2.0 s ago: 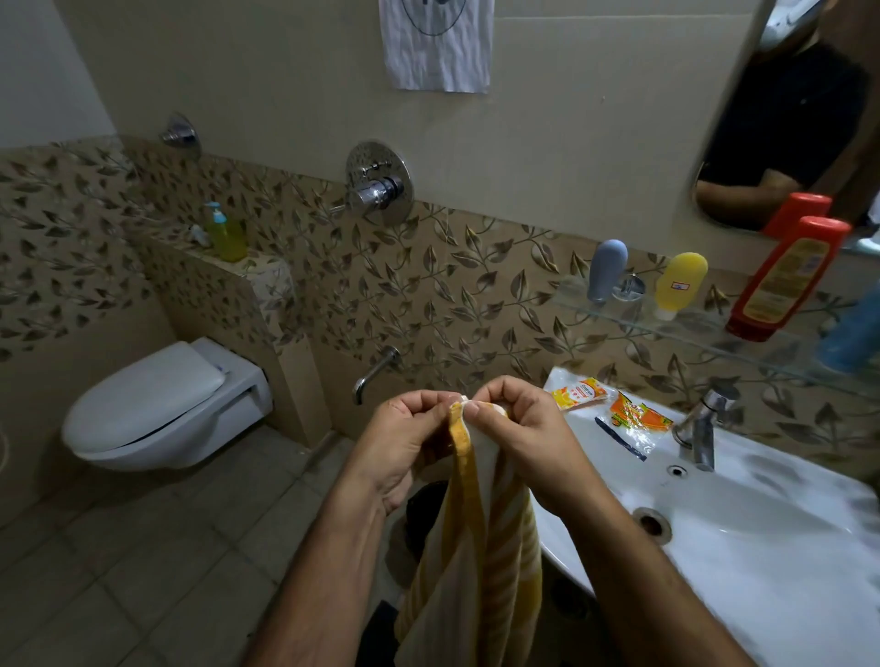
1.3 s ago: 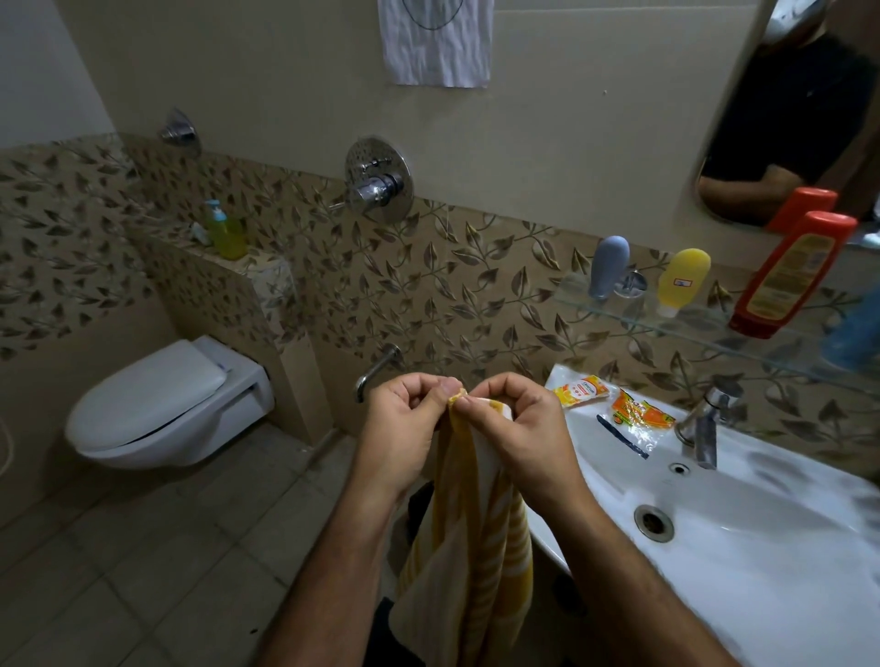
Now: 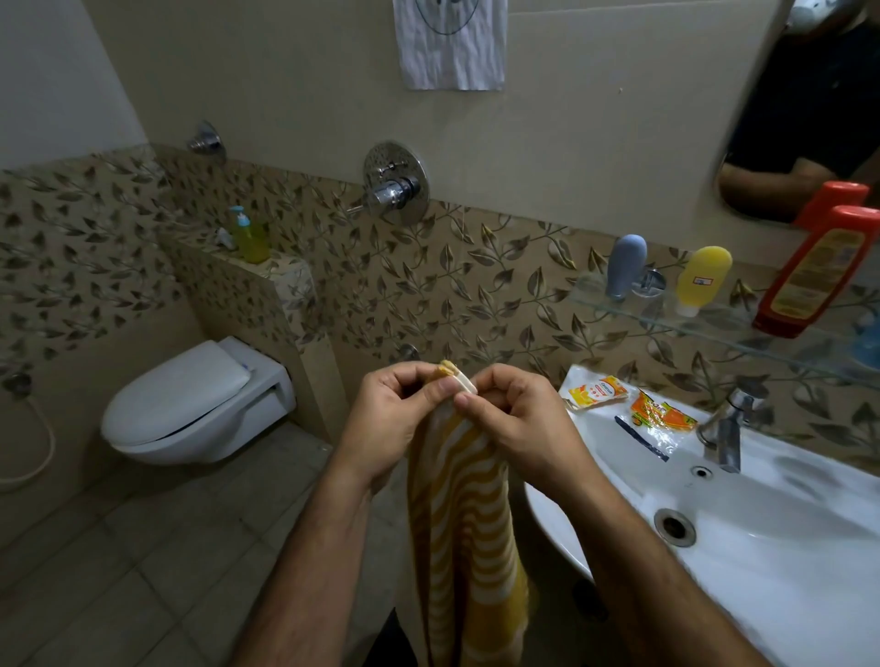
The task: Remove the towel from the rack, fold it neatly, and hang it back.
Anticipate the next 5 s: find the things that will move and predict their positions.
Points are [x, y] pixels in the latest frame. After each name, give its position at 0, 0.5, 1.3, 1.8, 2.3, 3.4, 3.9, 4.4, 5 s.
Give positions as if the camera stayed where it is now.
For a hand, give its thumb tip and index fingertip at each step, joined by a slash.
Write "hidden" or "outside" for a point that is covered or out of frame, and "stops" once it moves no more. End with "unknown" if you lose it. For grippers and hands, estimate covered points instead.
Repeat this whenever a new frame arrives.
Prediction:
yellow and white striped towel: [465, 529] [458, 522] [448, 510] [459, 525] [454, 540] [458, 503] [472, 520] [484, 543] [456, 501]
left hand: [457, 382]/[467, 382] [453, 362]/[456, 365] [382, 337]/[388, 339] [384, 381]/[379, 396] [446, 408]/[461, 395] [389, 335]/[400, 320] [392, 411]/[382, 375] [467, 427]/[472, 416] [404, 365]/[413, 360]
right hand: [448, 393]/[461, 406] [467, 467]/[458, 457] [500, 445]/[515, 446] [493, 384]/[497, 400] [453, 405]/[460, 408] [478, 446]/[484, 448] [496, 395]/[500, 408] [467, 423]/[474, 424] [486, 466]/[499, 457]

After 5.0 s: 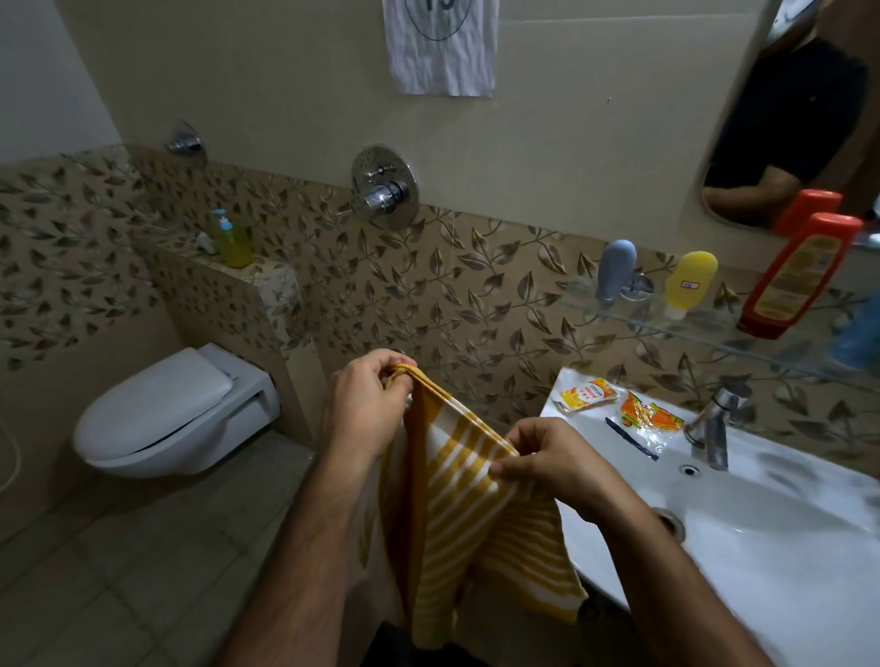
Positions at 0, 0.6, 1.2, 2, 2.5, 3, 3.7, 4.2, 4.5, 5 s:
yellow and white striped towel: [461, 509] [476, 517] [502, 578] [466, 532] [472, 549] [488, 555] [466, 544] [461, 518] [460, 525] [466, 563]
left hand: [405, 372]/[414, 366] [390, 379]/[397, 371] [478, 433]/[485, 418] [407, 418]/[412, 412] [394, 426]/[398, 423] [415, 469]/[411, 435] [459, 440]/[468, 439] [453, 425]/[462, 423] [443, 427]/[452, 420] [435, 433]/[428, 435]
right hand: [489, 472]/[502, 463] [517, 433]/[528, 455] [478, 422]/[487, 425] [522, 482]/[526, 491] [524, 477]/[544, 492] [498, 439]/[507, 446] [506, 460]/[510, 452] [496, 443]/[510, 437] [513, 438]/[512, 438] [509, 430]/[496, 422]

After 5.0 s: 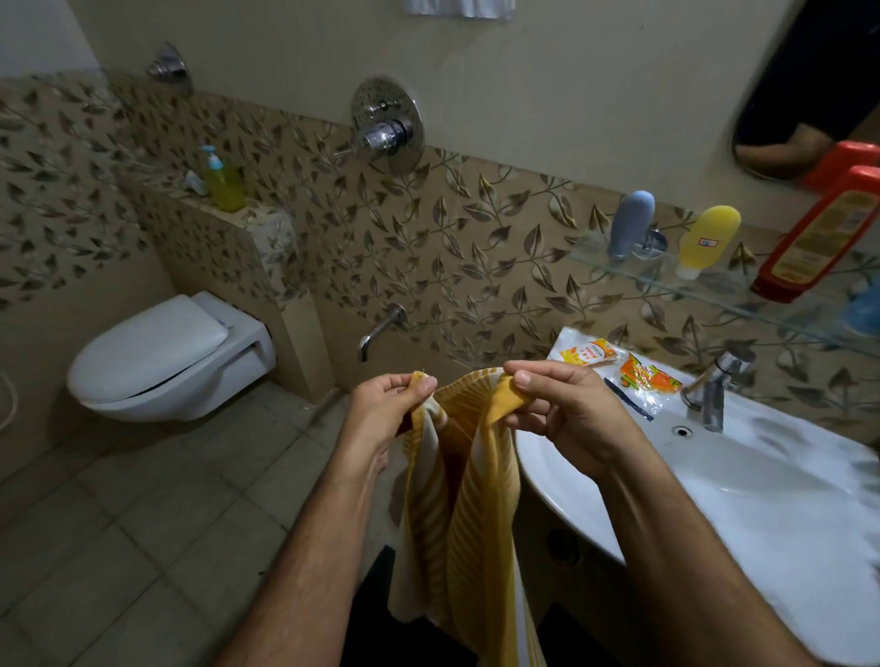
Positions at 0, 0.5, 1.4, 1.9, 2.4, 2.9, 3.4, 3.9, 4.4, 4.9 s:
yellow and white striped towel: [463, 509] [452, 499] [482, 498] [449, 447] [425, 441] [409, 426] [399, 392] [372, 397] [364, 422] [366, 403]
left hand: [436, 383]/[428, 386] [460, 372]/[460, 374] [473, 370]/[473, 365] [448, 325]/[442, 324] [408, 307]/[404, 306] [288, 300]/[295, 299] [215, 273]/[218, 277] [196, 257]/[200, 260] [184, 258]/[189, 263] [182, 247]/[190, 252]
right hand: [514, 381]/[501, 373] [481, 405]/[488, 406] [464, 372]/[477, 374] [488, 382]/[487, 396] [491, 443]/[504, 451] [536, 408]/[532, 412] [544, 273]/[523, 271] [545, 260]/[524, 275] [549, 258]/[529, 270] [530, 263]/[519, 262]

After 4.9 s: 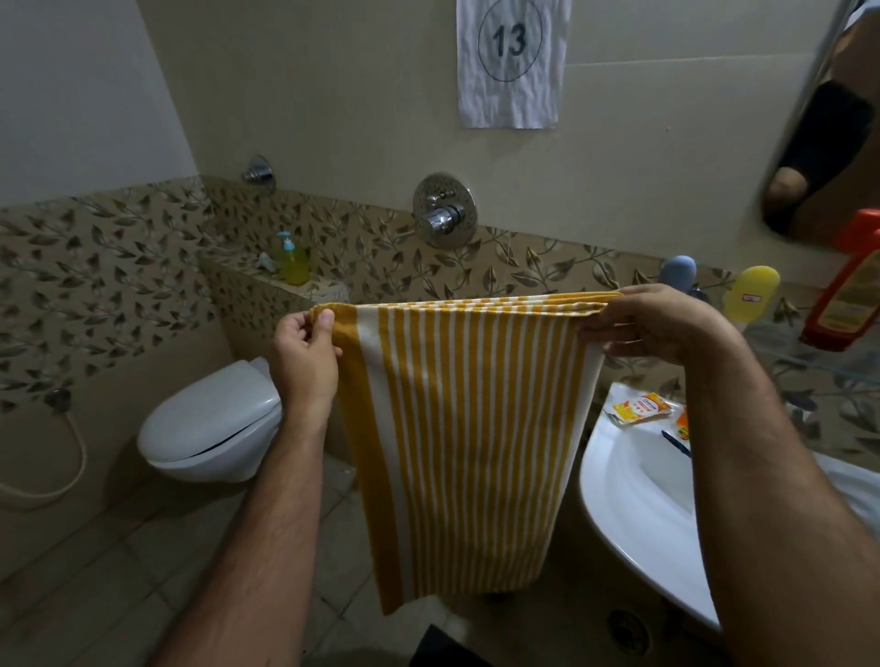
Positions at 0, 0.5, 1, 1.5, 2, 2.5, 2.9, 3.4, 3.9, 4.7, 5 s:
yellow and white striped towel: [463, 440] [463, 395] [466, 453] [510, 426] [519, 416] [531, 414] [519, 413] [503, 429] [498, 440] [509, 392] [519, 406]
left hand: [321, 309]/[321, 313] [318, 280]/[324, 284] [312, 303]/[323, 310] [405, 426]/[442, 425] [490, 347]/[512, 368] [465, 317]/[501, 336] [452, 307]/[482, 321] [396, 283]/[432, 299] [376, 311]/[397, 326] [406, 379]/[434, 368] [445, 387]/[449, 379]
right hand: [602, 316]/[590, 316] [597, 270]/[586, 277] [532, 326]/[532, 326] [524, 277]/[512, 287] [521, 285]/[513, 291] [585, 339]/[530, 368] [596, 362]/[580, 358] [628, 329]/[609, 324] [591, 306]/[563, 329] [621, 269]/[575, 270] [625, 281]/[577, 281]

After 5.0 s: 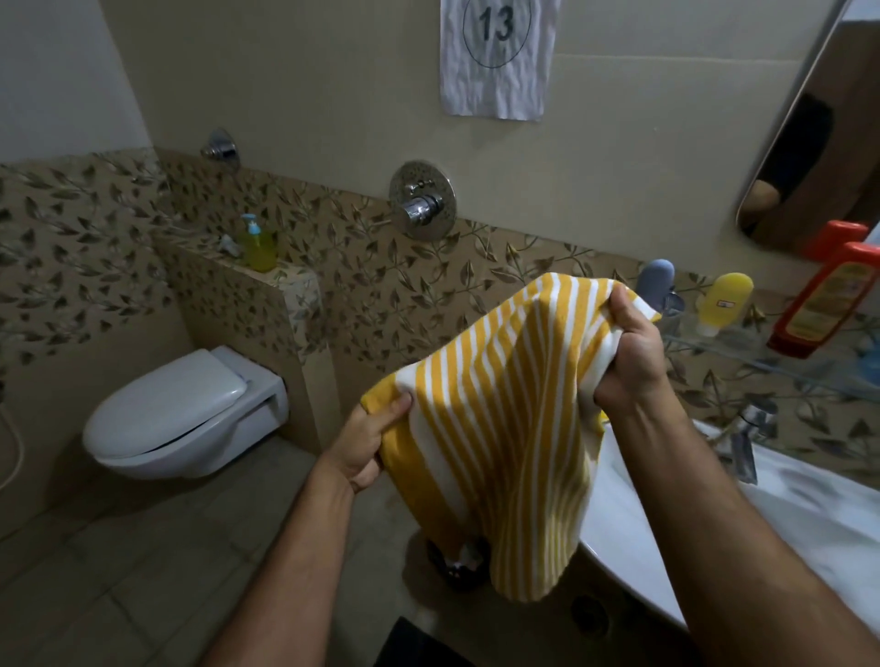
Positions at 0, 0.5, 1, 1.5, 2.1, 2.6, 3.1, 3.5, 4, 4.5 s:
yellow and white striped towel: [502, 419] [478, 434] [464, 437] [460, 442] [457, 438] [449, 427] [454, 405] [459, 389] [471, 385] [471, 397]
left hand: [425, 400]/[428, 387] [381, 334]/[394, 338] [364, 318]/[368, 326] [340, 337]/[347, 349] [346, 341]/[336, 340] [337, 318]/[322, 298] [338, 324]/[332, 287] [331, 298]/[331, 292] [345, 285]/[352, 288] [350, 293]/[356, 296]
right hand: [613, 290]/[565, 289] [595, 322]/[586, 339] [590, 342]/[575, 352] [568, 342]/[562, 346] [580, 345]/[580, 324] [585, 345]/[575, 339] [600, 334]/[590, 313] [602, 298]/[592, 293] [607, 280]/[594, 290] [555, 330]/[550, 321]

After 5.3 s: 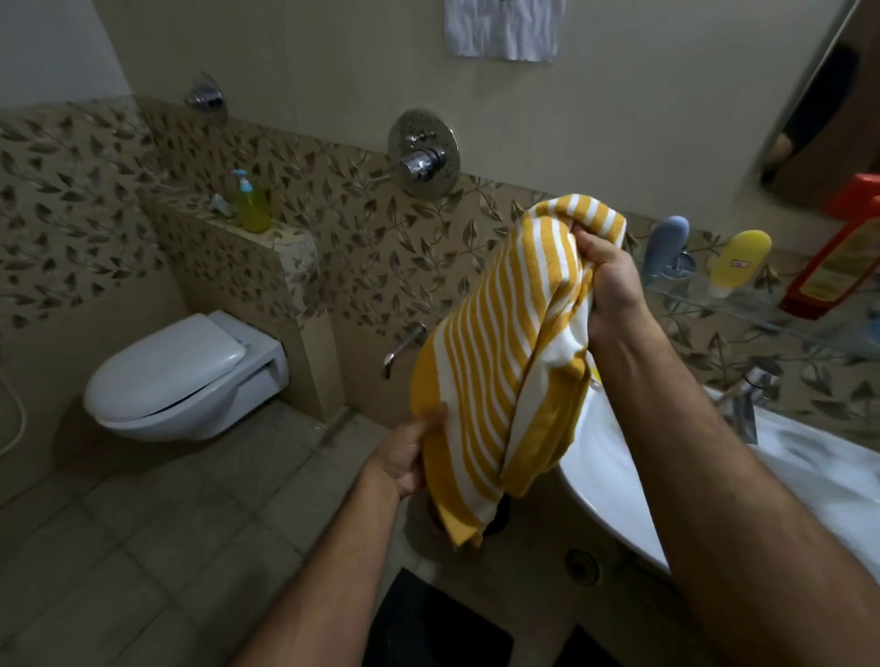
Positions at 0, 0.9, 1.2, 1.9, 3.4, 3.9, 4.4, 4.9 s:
yellow and white striped towel: [509, 364] [543, 367] [535, 385] [509, 374] [513, 364] [533, 406] [551, 362] [520, 428]
left hand: [457, 410]/[465, 402] [455, 283]/[493, 294] [436, 307]/[441, 318] [388, 333]/[387, 324] [396, 354]/[381, 340] [575, 439]/[533, 316] [585, 418]/[537, 300] [528, 338]/[515, 334]
right hand: [568, 237]/[547, 236] [647, 379]/[592, 369] [644, 338]/[627, 342] [630, 345]/[625, 333] [591, 259]/[592, 274] [568, 303]/[574, 297] [591, 296]/[591, 289] [522, 312]/[538, 322]

